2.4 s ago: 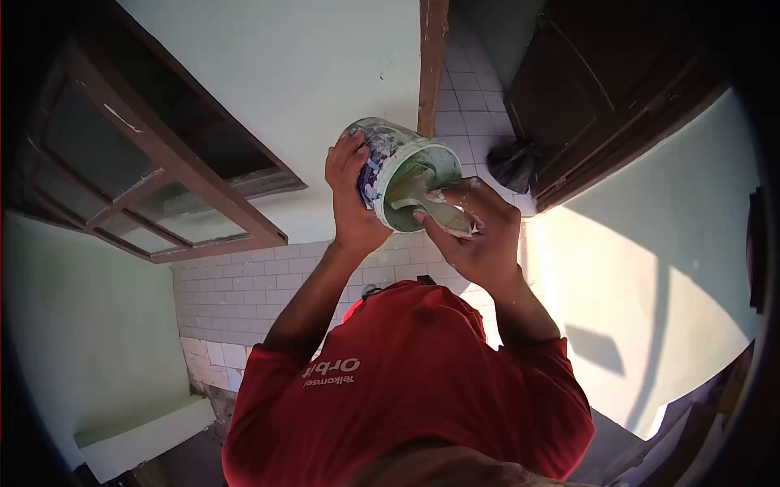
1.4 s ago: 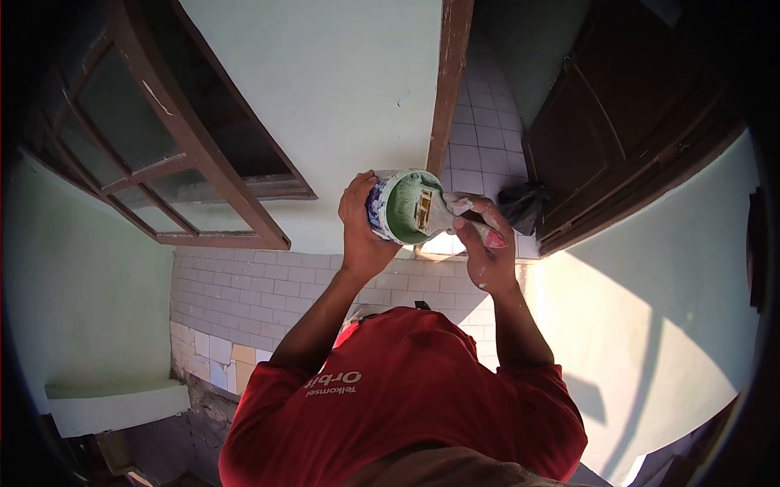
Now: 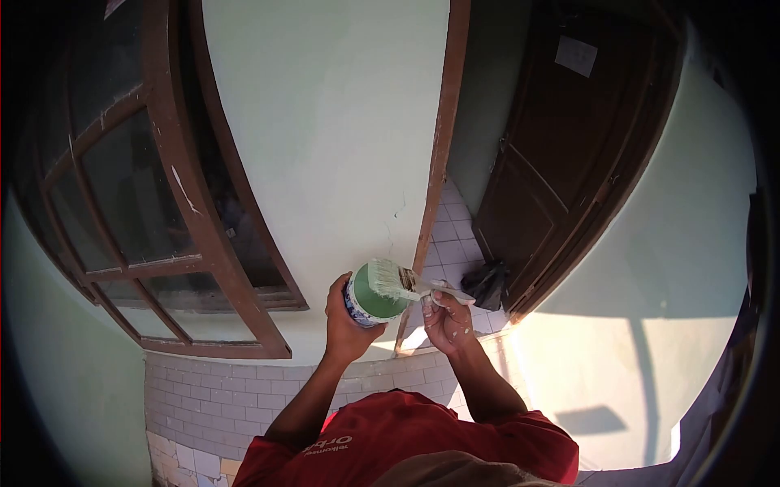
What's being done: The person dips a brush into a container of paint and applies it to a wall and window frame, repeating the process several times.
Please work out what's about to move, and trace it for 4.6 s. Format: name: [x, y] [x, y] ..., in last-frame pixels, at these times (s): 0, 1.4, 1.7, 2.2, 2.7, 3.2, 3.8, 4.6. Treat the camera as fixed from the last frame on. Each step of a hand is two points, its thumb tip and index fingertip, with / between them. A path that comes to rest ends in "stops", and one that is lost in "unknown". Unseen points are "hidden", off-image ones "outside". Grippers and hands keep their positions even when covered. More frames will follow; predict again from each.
small tub of green paint: [375, 293] [387, 307] [386, 310] [362, 320] [354, 326] [345, 328] [332, 336] [379, 311]
paintbrush with red-tipped handle: [417, 285] [410, 146] [410, 150] [411, 157] [382, 122] [347, 84] [353, 204] [450, 20]
left hand: [386, 322]/[351, 276] [405, 334]/[359, 297] [399, 337]/[358, 296] [379, 346]/[334, 308] [371, 352]/[324, 315] [362, 354]/[315, 317] [350, 362]/[305, 322] [397, 337]/[349, 298]
right hand: [438, 291]/[435, 283] [433, 153]/[415, 137] outside [432, 167]/[413, 155] outside [352, 90]/[347, 74] [374, 209]/[363, 200] [459, 56]/[444, 31]

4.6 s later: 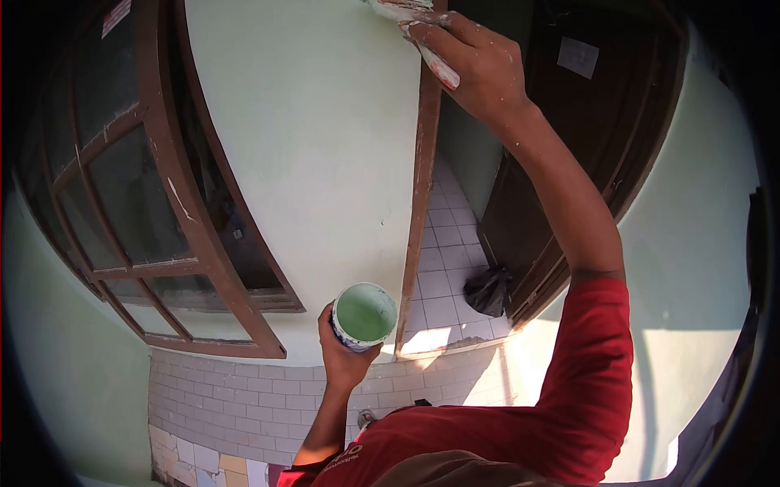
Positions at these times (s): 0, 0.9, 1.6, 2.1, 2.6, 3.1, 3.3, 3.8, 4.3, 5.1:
small tub of green paint: [363, 317] [369, 314] [359, 316] [365, 315] [370, 313] [367, 313] [363, 315] [370, 317] [357, 333] [361, 358]
paintbrush with red-tipped handle: [414, 27] [464, 21] [431, 75] [428, 85] [413, 121] [415, 152] [440, 133] [439, 119] [395, 207] [395, 176]
right hand: [428, 63]/[407, 39] outside [428, 84]/[438, 78] [422, 94]/[430, 89] [407, 132]/[412, 126] [412, 163]/[417, 159] [431, 142]/[440, 138] [430, 128]/[441, 124] [410, 221]/[399, 212] [409, 179]/[395, 171]

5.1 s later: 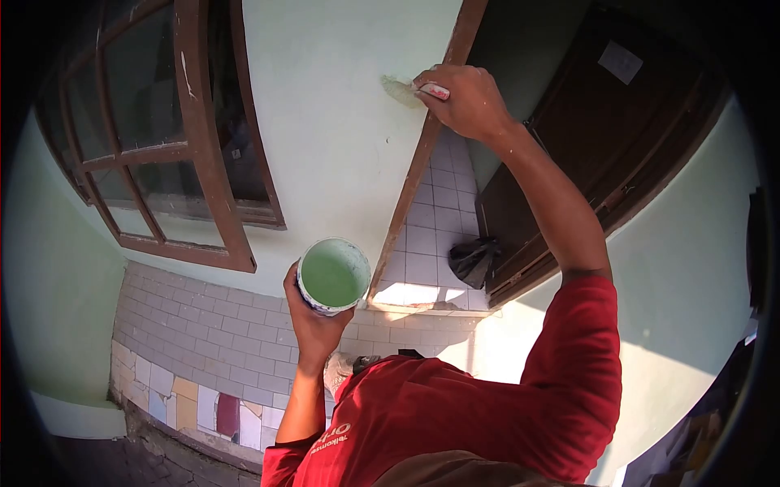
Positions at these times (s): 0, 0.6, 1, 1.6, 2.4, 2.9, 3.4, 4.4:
small tub of green paint: [333, 276] [315, 286] [280, 267] [283, 261] [270, 255] [256, 259] [250, 263] [238, 270]
paintbrush with red-tipped handle: [414, 89] [362, 173] [371, 113] outside outside [315, 29] [314, 80] [317, 160]
left hand: [352, 303]/[303, 263] [333, 313]/[279, 270] [300, 296]/[251, 252] [300, 291]/[254, 244] [290, 284]/[242, 238] [275, 287]/[226, 245] unknown
right hand: [429, 95]/[416, 84] [375, 183]/[367, 178] outside [398, 3]/outside outside [337, 25]/[320, 22] unknown

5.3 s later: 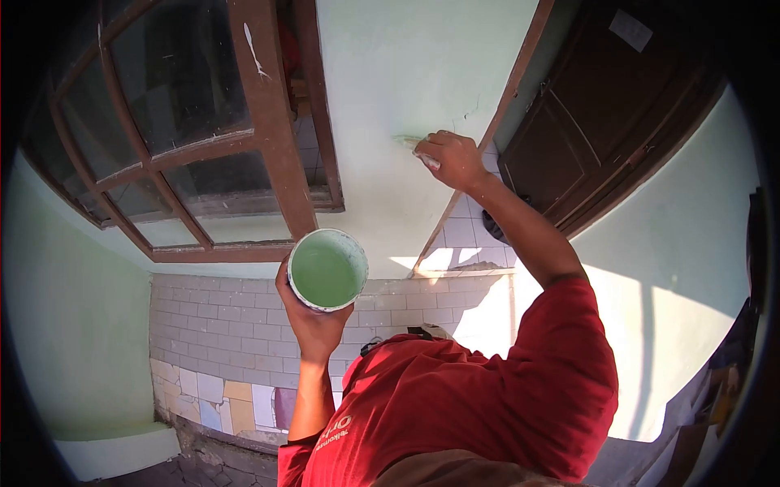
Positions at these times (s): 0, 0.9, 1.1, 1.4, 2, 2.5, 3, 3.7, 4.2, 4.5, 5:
small tub of green paint: [327, 270] [374, 271] [383, 274] [378, 275] [403, 273] [405, 283] [358, 269] [359, 264] [362, 264] [358, 262] [351, 279]
paintbrush with red-tipped handle: [417, 150] [461, 69] [474, 47] [449, 126] [470, 140] [536, 63] [502, 198] [372, 293] [372, 278] [386, 304] [395, 302]
left hand: [351, 293]/[293, 256] [395, 297]/[342, 256] [401, 298]/[349, 258] [401, 300]/[347, 263] [425, 297]/[370, 260] [427, 307]/[372, 271] [374, 289]/[315, 246] [372, 283]/[326, 233] [376, 292]/[331, 237] [364, 288]/[322, 232] [353, 306]/[321, 252]
right hand: [428, 153]/[423, 147] [497, 12]/[497, 3] [478, 51]/[474, 43] [460, 131]/[454, 128] [477, 148]/[470, 144] [534, 57]/[529, 47] [498, 220]/[516, 203] [390, 317]/[370, 304] [373, 308]/[365, 295] [382, 315]/[388, 296] [403, 315]/[423, 310]

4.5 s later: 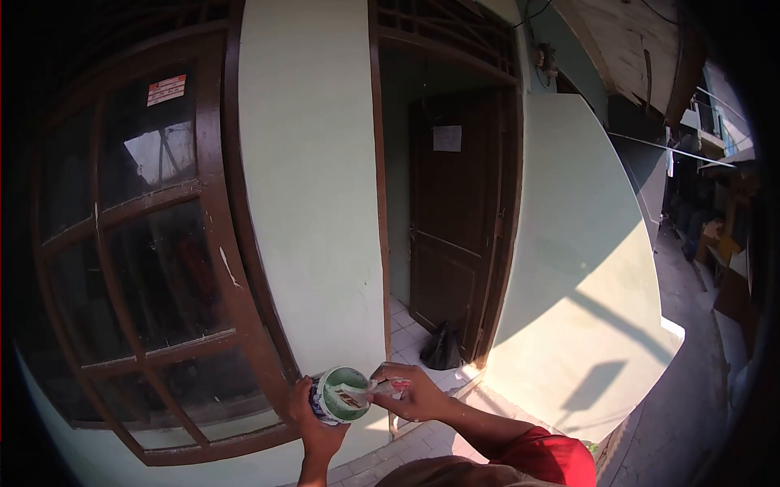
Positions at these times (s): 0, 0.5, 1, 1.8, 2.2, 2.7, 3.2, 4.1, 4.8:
small tub of green paint: [340, 396] [341, 410] [342, 414] [351, 409] [352, 439] [348, 448] [345, 439] stops
paintbrush with red-tipped handle: [369, 393] [378, 407] [379, 400] [392, 350] [335, 293] [322, 275] [319, 353] [290, 314] [299, 334]
left hand: [353, 415]/[308, 382] [352, 431]/[312, 398] [354, 438]/[314, 404] [367, 428]/[321, 404] [369, 451]/[320, 438] [368, 455]/[318, 451] [367, 446]/[315, 441] [363, 449]/[315, 437] [365, 453]/[313, 439]
right hand: [371, 400]/[368, 388] [388, 411]/[399, 402] [400, 391]/[392, 397] [409, 336]/[393, 349] [340, 305]/[336, 297] [328, 280]/[326, 273] [330, 354]/[321, 353] [300, 319]/[294, 313] [312, 336]/[301, 333]

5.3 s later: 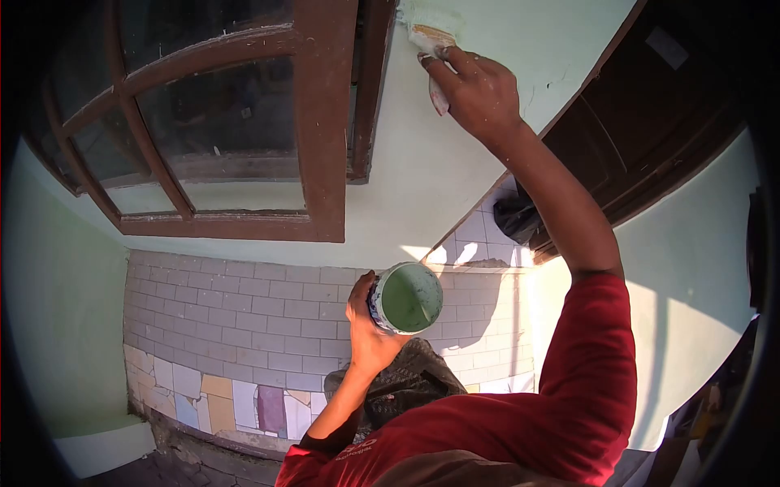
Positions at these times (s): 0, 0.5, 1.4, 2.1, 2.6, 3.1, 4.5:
small tub of green paint: [405, 300] [401, 294] [378, 297] [384, 297] [374, 298] [385, 291] [416, 273]
paintbrush with red-tipped handle: [434, 51] hidden hidden hidden [462, 180] [412, 315] [447, 277]
left hand: [414, 322]/[368, 277] [405, 312]/[380, 279] [384, 311]/[360, 286] [389, 311]/[365, 286] [381, 310]/[355, 286] [391, 301]/[366, 279] [414, 287]/[404, 261]
right hand: [447, 79]/[428, 61] [455, 41]/[456, 30] [492, 94]/[493, 82] [498, 124]/[500, 116] [461, 185]/[469, 174] [429, 324]/[422, 323] [459, 284]/[463, 283]

